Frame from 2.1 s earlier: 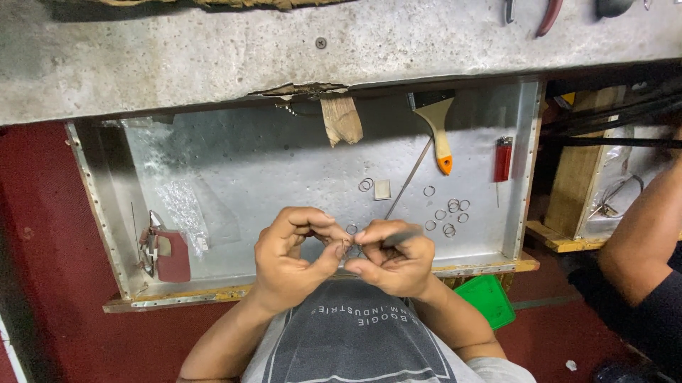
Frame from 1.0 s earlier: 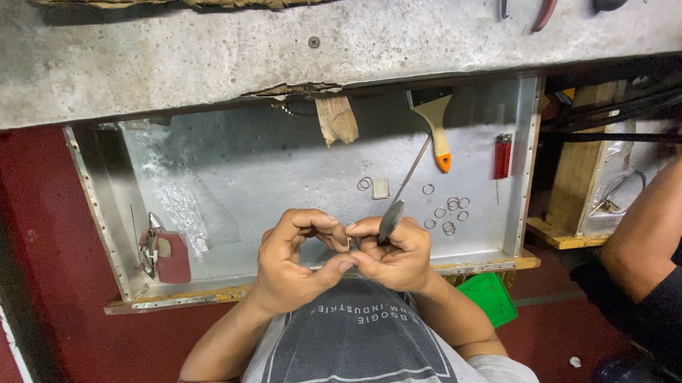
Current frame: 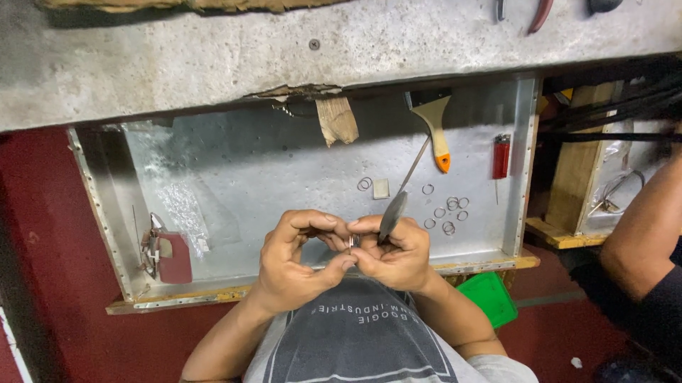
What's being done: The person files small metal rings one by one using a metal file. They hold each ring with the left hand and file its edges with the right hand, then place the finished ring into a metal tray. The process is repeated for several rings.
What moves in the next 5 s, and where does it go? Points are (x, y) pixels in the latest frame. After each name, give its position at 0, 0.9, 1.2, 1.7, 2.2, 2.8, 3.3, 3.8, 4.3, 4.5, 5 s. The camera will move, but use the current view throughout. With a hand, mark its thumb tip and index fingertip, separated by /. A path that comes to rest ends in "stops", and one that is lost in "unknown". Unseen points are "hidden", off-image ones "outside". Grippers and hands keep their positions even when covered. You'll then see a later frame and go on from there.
flat metal file: (392, 216) (389, 217) (397, 214) (407, 236) (408, 288) (419, 231) (337, 329) (426, 177) (396, 195) (397, 196) (397, 202)
small metal ring: (352, 242) (350, 240) (351, 242) (351, 273) (351, 329) (345, 244) (331, 207) (342, 215) (353, 216) stops
left hand: (353, 256)/(331, 221) (349, 257)/(330, 222) (346, 257)/(341, 235) (343, 292)/(340, 270) (340, 361)/(340, 336) (344, 247)/(343, 228) (330, 219)/(327, 216) (343, 218)/(343, 213) (349, 213)/(349, 206) stops
right hand: (348, 250)/(351, 226) (350, 251)/(351, 228) (351, 249)/(354, 227) (352, 275)/(359, 254) (350, 323)/(359, 303) (366, 340)/(386, 306) (385, 370)/(363, 344) (386, 217)/(385, 213) (363, 216)/(361, 213) (364, 217)/(361, 215) (362, 222)/(361, 221)

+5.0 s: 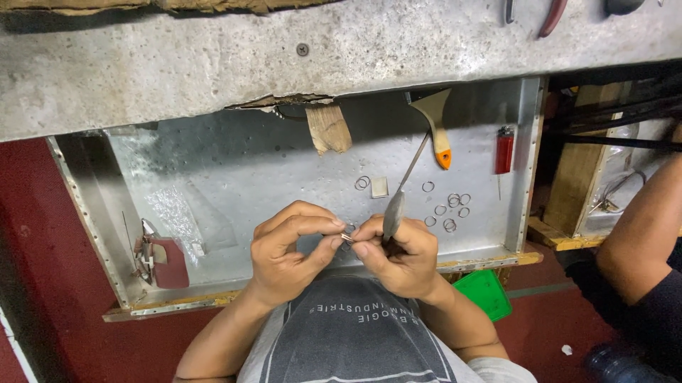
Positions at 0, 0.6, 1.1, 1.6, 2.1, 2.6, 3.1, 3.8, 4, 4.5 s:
flat metal file: (392, 217) (400, 214) (416, 243) (429, 264) (426, 266) (418, 232) (391, 208) (371, 163) (396, 158) (429, 203)
small metal ring: (346, 237) (349, 244) (351, 250) (353, 260) (353, 261) (354, 251) (349, 243) (304, 190) (319, 197) hidden
left hand: (341, 231)/(343, 223) (342, 239)/(345, 235) (341, 244)/(340, 237) (343, 263)/(335, 258) (342, 260)/(337, 254) (344, 262)/(343, 247) (341, 254)/(341, 251) (297, 201)/(309, 198) (335, 198)/(333, 185) (357, 189)/(357, 190)
right hand: (356, 239)/(355, 237) (359, 242)/(358, 238) (360, 247)/(358, 241) (363, 254)/(365, 252) (361, 257)/(364, 253) (365, 256)/(366, 242) (366, 241)/(362, 218) (397, 189)/(393, 182) (415, 188)/(414, 181) (414, 202)/(420, 198)

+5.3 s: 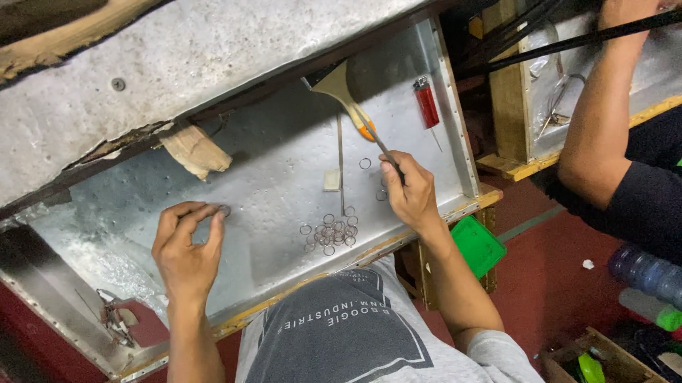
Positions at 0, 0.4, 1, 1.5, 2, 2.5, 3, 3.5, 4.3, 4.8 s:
flat metal file: (380, 144) (323, 166) (265, 183) (259, 187) (247, 189) (244, 182) (254, 178) (249, 181) (245, 185) (252, 191)
small metal ring: hidden (231, 211) (218, 178) (214, 184) (228, 183) (226, 183) (226, 183) (213, 176) (225, 184) (209, 186)
left hand: (218, 211)/(216, 210) (238, 220)/(226, 210) (219, 189)/(207, 176) (214, 193)/(203, 186) (228, 183)/(218, 177) (227, 183)/(220, 179) (221, 186)/(215, 182) (208, 175)/(200, 170) (223, 186)/(215, 180) (209, 188)/(207, 187)
right hand: (388, 162)/(382, 160) (338, 187)/(338, 182) (290, 215)/(277, 192) (291, 211)/(278, 187) (283, 213)/(269, 193) (283, 207)/(267, 191) (289, 206)/(275, 188) (286, 211)/(272, 192) (283, 210)/(267, 193) (291, 217)/(275, 200)

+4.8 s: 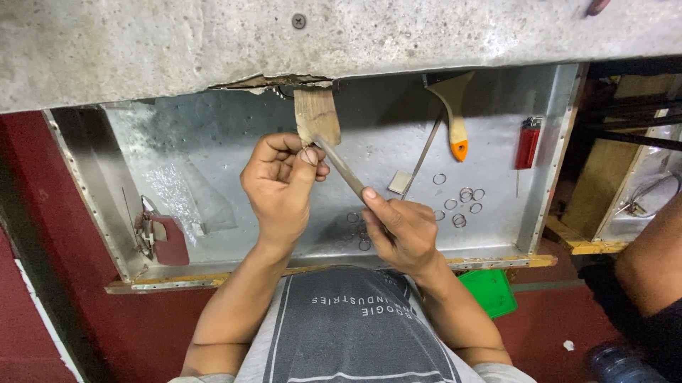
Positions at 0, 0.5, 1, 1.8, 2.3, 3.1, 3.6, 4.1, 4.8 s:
flat metal file: (343, 170) (331, 166) (307, 140) (321, 153) (328, 164) (325, 162) (328, 165) (333, 170) (306, 137)
right hand: (368, 209)/(365, 189) (361, 207)/(354, 187) (349, 186)/(335, 169) (360, 193)/(343, 177) (360, 202)/(343, 185) (363, 203)/(342, 187) (366, 201)/(343, 189) (368, 208)/(349, 194) (354, 185)/(330, 171)

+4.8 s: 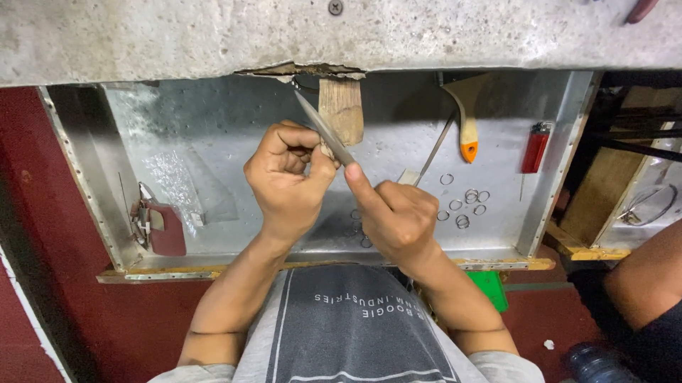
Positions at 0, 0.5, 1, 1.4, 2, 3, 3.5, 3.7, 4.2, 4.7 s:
flat metal file: (325, 130) (333, 142) (327, 132) (328, 135) (345, 162) (352, 160) (351, 165) (345, 164) (352, 165) (340, 158)
right hand: (371, 182)/(348, 167) (372, 189)/(353, 174) (371, 184)/(349, 168) (369, 186)/(349, 170) (382, 201)/(361, 189) (378, 202)/(368, 186) (376, 207)/(368, 191) (374, 208)/(363, 192) (378, 205)/(369, 191) (374, 201)/(358, 186)

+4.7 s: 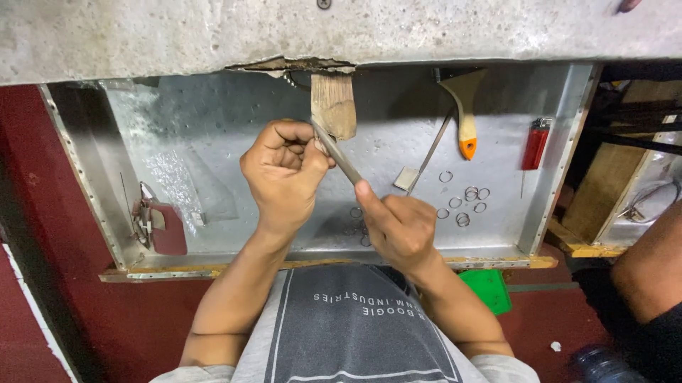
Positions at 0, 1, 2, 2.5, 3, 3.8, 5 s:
flat metal file: (337, 154) (329, 134) (338, 150) (345, 168) (350, 156) (359, 164) (377, 151)
small metal ring: (320, 143) (322, 142) (323, 143) (325, 141) (333, 144) (336, 137) (362, 198)
left hand: (320, 141)/(315, 136) (323, 141)/(319, 135) (324, 143)/(319, 136) (326, 145)/(320, 136) (333, 142)/(326, 132) (335, 138)/(330, 135) (358, 192)/(356, 188)
right hand: (372, 197)/(355, 182) (371, 182)/(350, 168) (386, 193)/(356, 180) (370, 212)/(363, 182) (371, 204)/(369, 178) (381, 208)/(379, 182) (367, 207)/(367, 207)

